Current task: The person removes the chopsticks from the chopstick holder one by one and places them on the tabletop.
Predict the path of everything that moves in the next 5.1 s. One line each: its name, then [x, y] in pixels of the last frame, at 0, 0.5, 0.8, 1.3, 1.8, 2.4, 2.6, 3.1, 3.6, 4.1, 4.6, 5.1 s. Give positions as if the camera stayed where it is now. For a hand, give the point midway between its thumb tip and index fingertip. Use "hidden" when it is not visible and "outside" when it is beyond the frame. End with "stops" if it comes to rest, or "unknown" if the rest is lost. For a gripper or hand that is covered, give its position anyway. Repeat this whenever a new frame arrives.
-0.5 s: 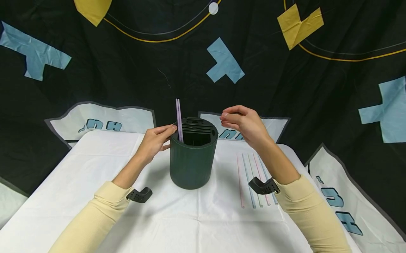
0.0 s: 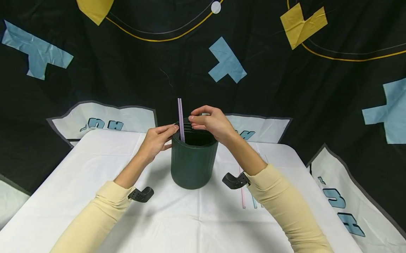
purple straw-like chopstick: [182, 121] [182, 121] [182, 121] [197, 117] [226, 111] [252, 140] [248, 147] [241, 165] [236, 168] [236, 172] [237, 174] [236, 177]
right hand: [192, 117] [183, 124] [184, 126] [198, 115] [236, 99] [247, 125] [245, 133] [238, 149] [235, 153] [236, 156] [237, 159] [238, 162]

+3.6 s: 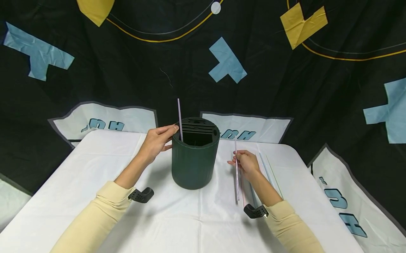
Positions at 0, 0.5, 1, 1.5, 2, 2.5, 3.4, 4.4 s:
purple straw-like chopstick: [237, 169] [237, 173] [238, 174] [237, 177] stops
purple straw-like chopstick: [180, 120] [180, 120] [180, 120] [180, 120] [180, 120] [180, 120] [180, 120] [215, 114]
right hand: [236, 154] [236, 157] [237, 159] [239, 163] [242, 163] [230, 130] [182, 125] [218, 108]

